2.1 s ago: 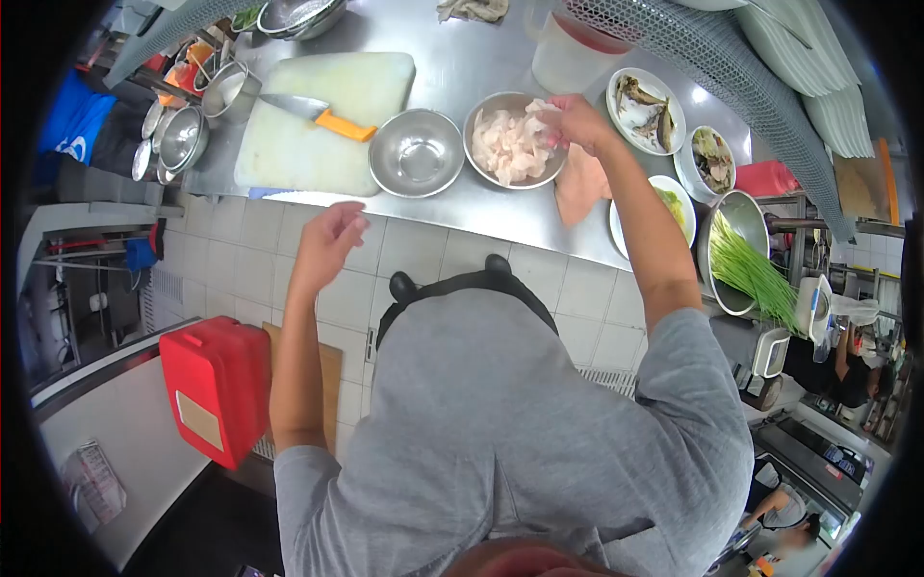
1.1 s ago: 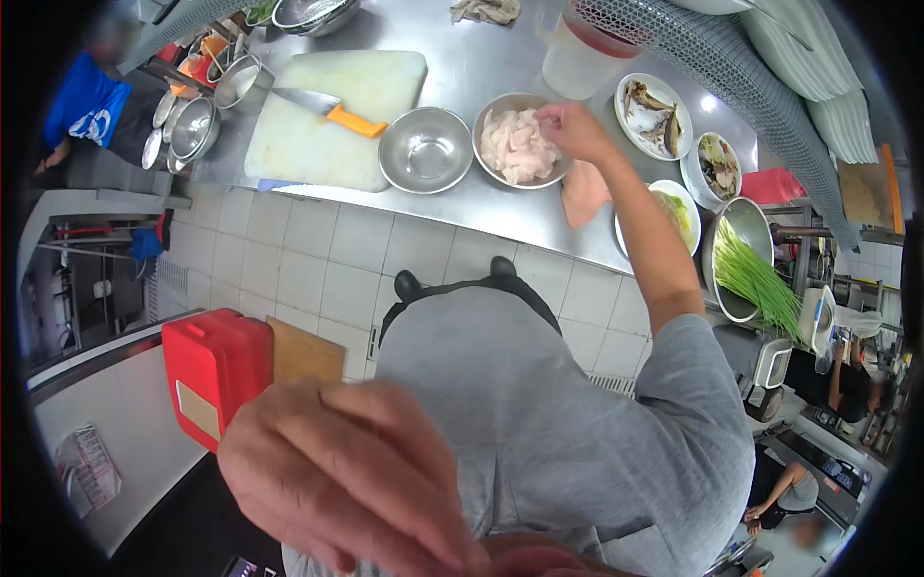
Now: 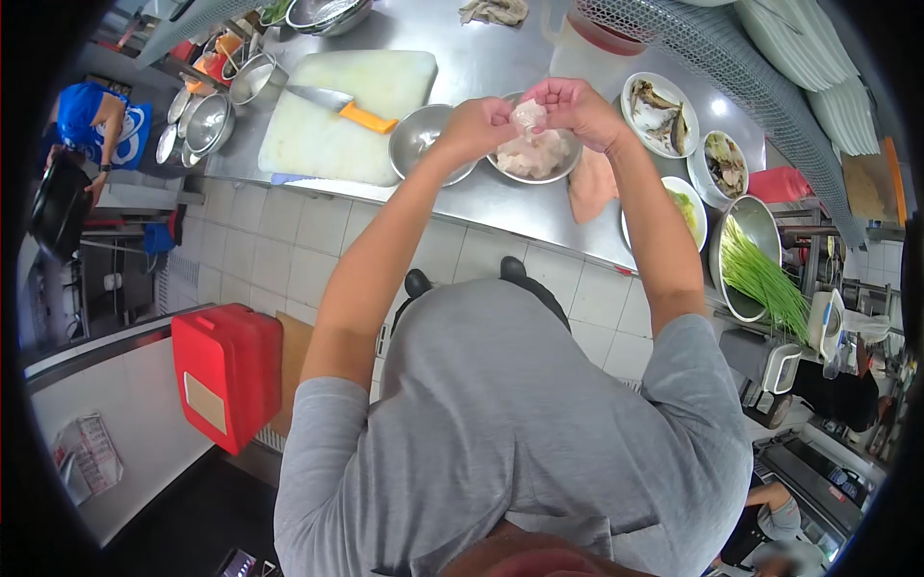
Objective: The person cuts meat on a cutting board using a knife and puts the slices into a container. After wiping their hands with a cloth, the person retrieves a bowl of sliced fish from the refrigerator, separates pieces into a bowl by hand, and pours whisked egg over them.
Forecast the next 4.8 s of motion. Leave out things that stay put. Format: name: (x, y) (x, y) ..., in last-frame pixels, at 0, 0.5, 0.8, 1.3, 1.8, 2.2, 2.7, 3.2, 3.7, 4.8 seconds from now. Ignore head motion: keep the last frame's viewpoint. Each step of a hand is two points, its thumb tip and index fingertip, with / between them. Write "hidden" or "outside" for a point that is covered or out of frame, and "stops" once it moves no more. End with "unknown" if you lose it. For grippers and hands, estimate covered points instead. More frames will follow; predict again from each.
pale fish slice: (528, 117) (512, 111) (498, 120) (444, 131) (426, 116) (429, 150) stops
left hand: (519, 130)/(509, 118) (502, 121)/(500, 118) (482, 132)/(481, 125) (430, 152)/(427, 143) (406, 134)/(403, 128) (386, 160)/(375, 153) (401, 177)/(398, 170) (426, 167)/(424, 162) (450, 171)/(446, 165) (510, 126)/(507, 132)
right hand: (539, 122)/(526, 101) (554, 121)/(547, 106) (513, 118)/(502, 101) (447, 125)/(443, 119) (433, 107)/(431, 105) (520, 121)/(522, 111) (541, 130)/(539, 128) (553, 122)/(550, 126) (536, 151)/(542, 138) (542, 132)/(535, 123)

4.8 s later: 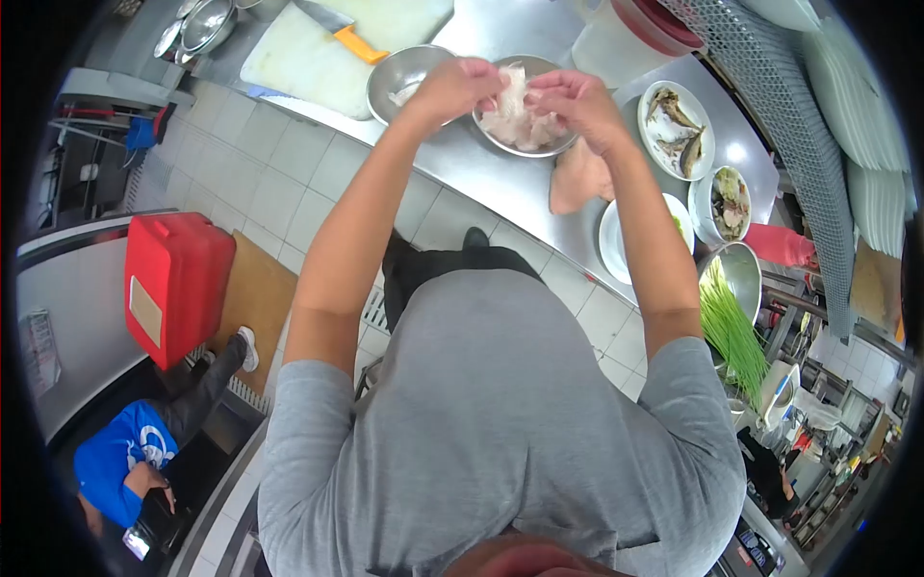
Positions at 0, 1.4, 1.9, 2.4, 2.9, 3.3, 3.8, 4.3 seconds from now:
pale fish slice: (511, 91) (415, 91) hidden hidden hidden hidden hidden hidden
pale fish slice: hidden (529, 100) (461, 59) (427, 89) hidden hidden hidden hidden
pale fish slice: hidden hidden hidden hidden hidden (517, 82) (547, 92) (542, 86)
left hand: (504, 82)/(500, 88) (509, 111)/(506, 94) (442, 69)/(440, 63) (421, 102)/(411, 92) (433, 108)/(424, 101) (432, 110)/(425, 103) (528, 104)/(529, 90) (505, 76)/(505, 85)
right hand: (540, 98)/(536, 88) (534, 108)/(531, 103) (546, 74)/(544, 62) (536, 109)/(532, 95) (548, 80)/(546, 66) (527, 95)/(530, 79) (552, 108)/(550, 97) (555, 103)/(552, 101)

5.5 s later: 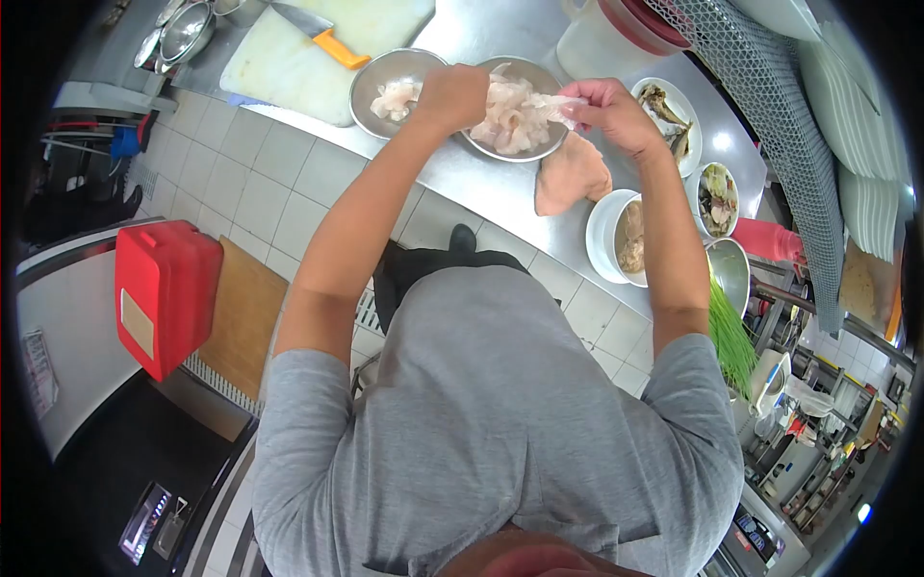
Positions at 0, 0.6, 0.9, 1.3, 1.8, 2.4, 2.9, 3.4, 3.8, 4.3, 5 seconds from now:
pale fish slice: (550, 107) (457, 81) (394, 102) hidden hidden hidden hidden hidden hidden hidden hidden
pale fish slice: hidden hidden hidden (509, 106) (545, 97) (550, 87) (526, 91) hidden hidden hidden hidden
left hand: (480, 98)/(479, 94) (449, 174)/(449, 156) (362, 147)/(358, 133) (396, 97)/(391, 90) (389, 86)/(381, 79) (429, 78)/(430, 60) (513, 90)/(512, 86) (458, 105)/(455, 100) (475, 109)/(468, 101) (473, 80)/(470, 72) (404, 100)/(402, 94)
right hand: (562, 109)/(555, 105) (460, 73)/(455, 68) (490, 67)/(486, 51) (512, 114)/(507, 97) (534, 96)/(536, 98) (553, 83)/(546, 89) (539, 81)/(540, 93) (516, 112)/(510, 94) (523, 104)/(531, 99) (527, 95)/(525, 87) (539, 98)/(533, 93)

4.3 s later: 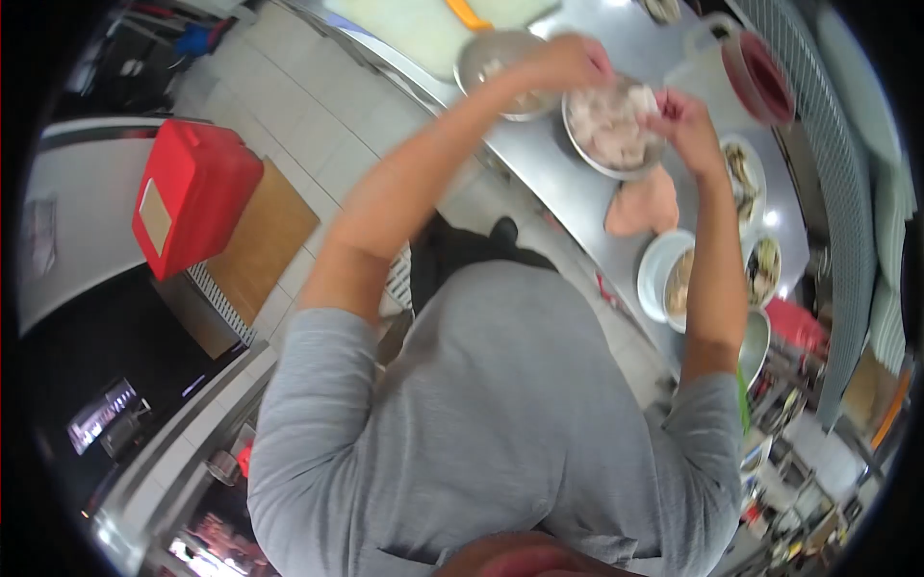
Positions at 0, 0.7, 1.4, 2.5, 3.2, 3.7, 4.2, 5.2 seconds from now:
pale fish slice: (641, 104) (641, 123) (644, 123) (599, 84) (514, 75) hidden hidden hidden
pale fish slice: hidden hidden hidden hidden hidden hidden (630, 107) (595, 73)
left hand: (601, 84)/(597, 75) (516, 78)/(514, 72) (500, 52)/(499, 44) (603, 313)/(668, 259) (585, 147)/(583, 141) (582, 138)/(581, 132) (618, 115)/(610, 93) (597, 69)/(588, 59)
right hand: (642, 117)/(642, 108) (652, 123)/(646, 117) (653, 125)/(647, 115) (618, 98)/(614, 83) (596, 113)/(605, 105) (592, 104)/(596, 97) (636, 110)/(632, 109) (618, 85)/(618, 82)

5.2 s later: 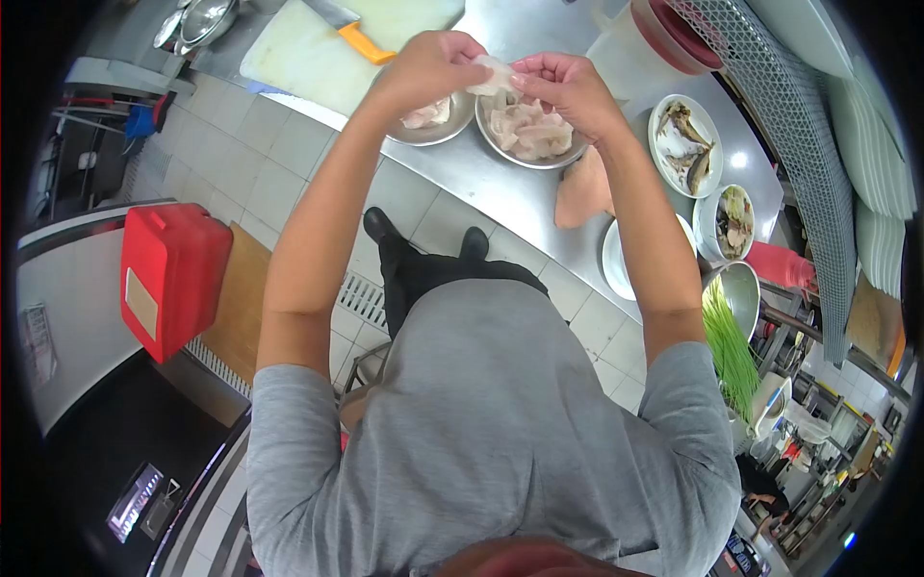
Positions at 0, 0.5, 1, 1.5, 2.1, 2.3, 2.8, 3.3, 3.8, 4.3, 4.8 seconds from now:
small steel bowl: (430, 110) (430, 110) (430, 110) (430, 110) (422, 97) (419, 100) (404, 99) (607, 277) (686, 465) (739, 450) (775, 395)
orange cloth: (583, 190) (583, 190) (612, 197) (644, 208) (583, 173) (581, 179) (586, 180) stops
pale fish slice: (494, 76) (420, 101) hidden hidden hidden hidden hidden hidden hidden hidden hidden
left hand: (489, 74)/(481, 66) (353, 95)/(340, 83) (564, 178)/(572, 152) (599, 193)/(600, 173) (387, 122)/(377, 131) (385, 118)/(377, 124) (362, 117)/(360, 122) (565, 248)/(559, 249) (700, 449)/(700, 446) (744, 434)/(744, 432) (771, 394)/(770, 396)
right hand: (514, 84)/(516, 79) (566, 135)/(574, 112) (593, 184)/(601, 173) (646, 206)/(649, 196) (572, 193)/(582, 190) (560, 198)/(574, 187) (564, 193)/(572, 193) (585, 342)/(597, 330) (645, 483)/(643, 481) (735, 459)/(733, 458) (805, 384)/(801, 383)

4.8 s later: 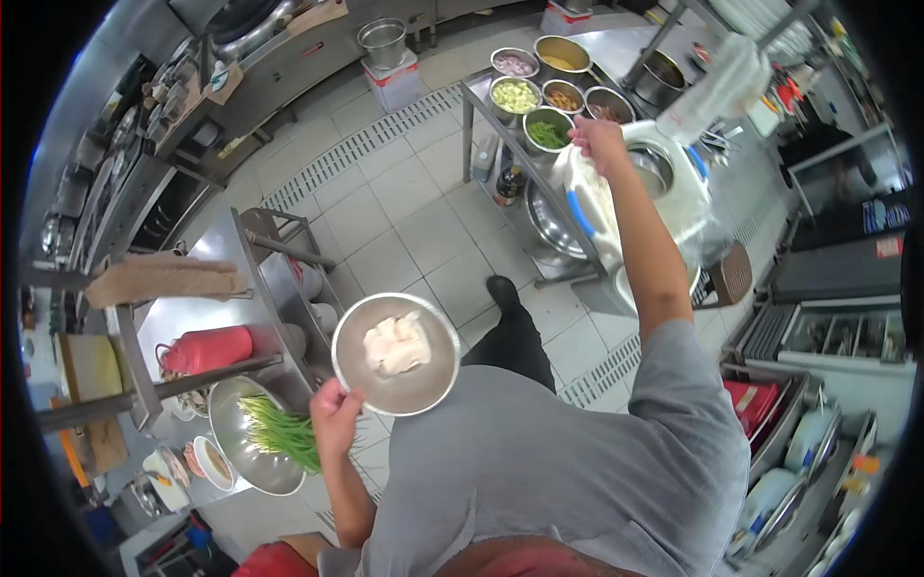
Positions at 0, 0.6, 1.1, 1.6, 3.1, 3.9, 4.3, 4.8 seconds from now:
small steel bowl: (396, 353) (400, 224) (396, 243) (379, 293) (386, 297) (390, 271) (414, 240) (476, 175)
steel pot of whisked egg: (562, 58) (560, 55) (565, 38) (479, 57) (300, 235) (337, 202) (370, 155) (479, 57)
left hand: (359, 389)/(356, 397) (389, 277)/(391, 288) (385, 295)/(389, 298) (373, 325)/(375, 334) (370, 332)/(374, 337) (370, 306)/(371, 319) (390, 281)/(391, 289) (439, 217)/(441, 217)
right hand: (577, 117)/(574, 127) (549, 61)/(549, 68) (576, 54)/(578, 60) (527, 60)/(530, 63) (347, 199)/(360, 198) (383, 164)/(389, 164) (412, 129)/(418, 130) (519, 64)/(521, 68)

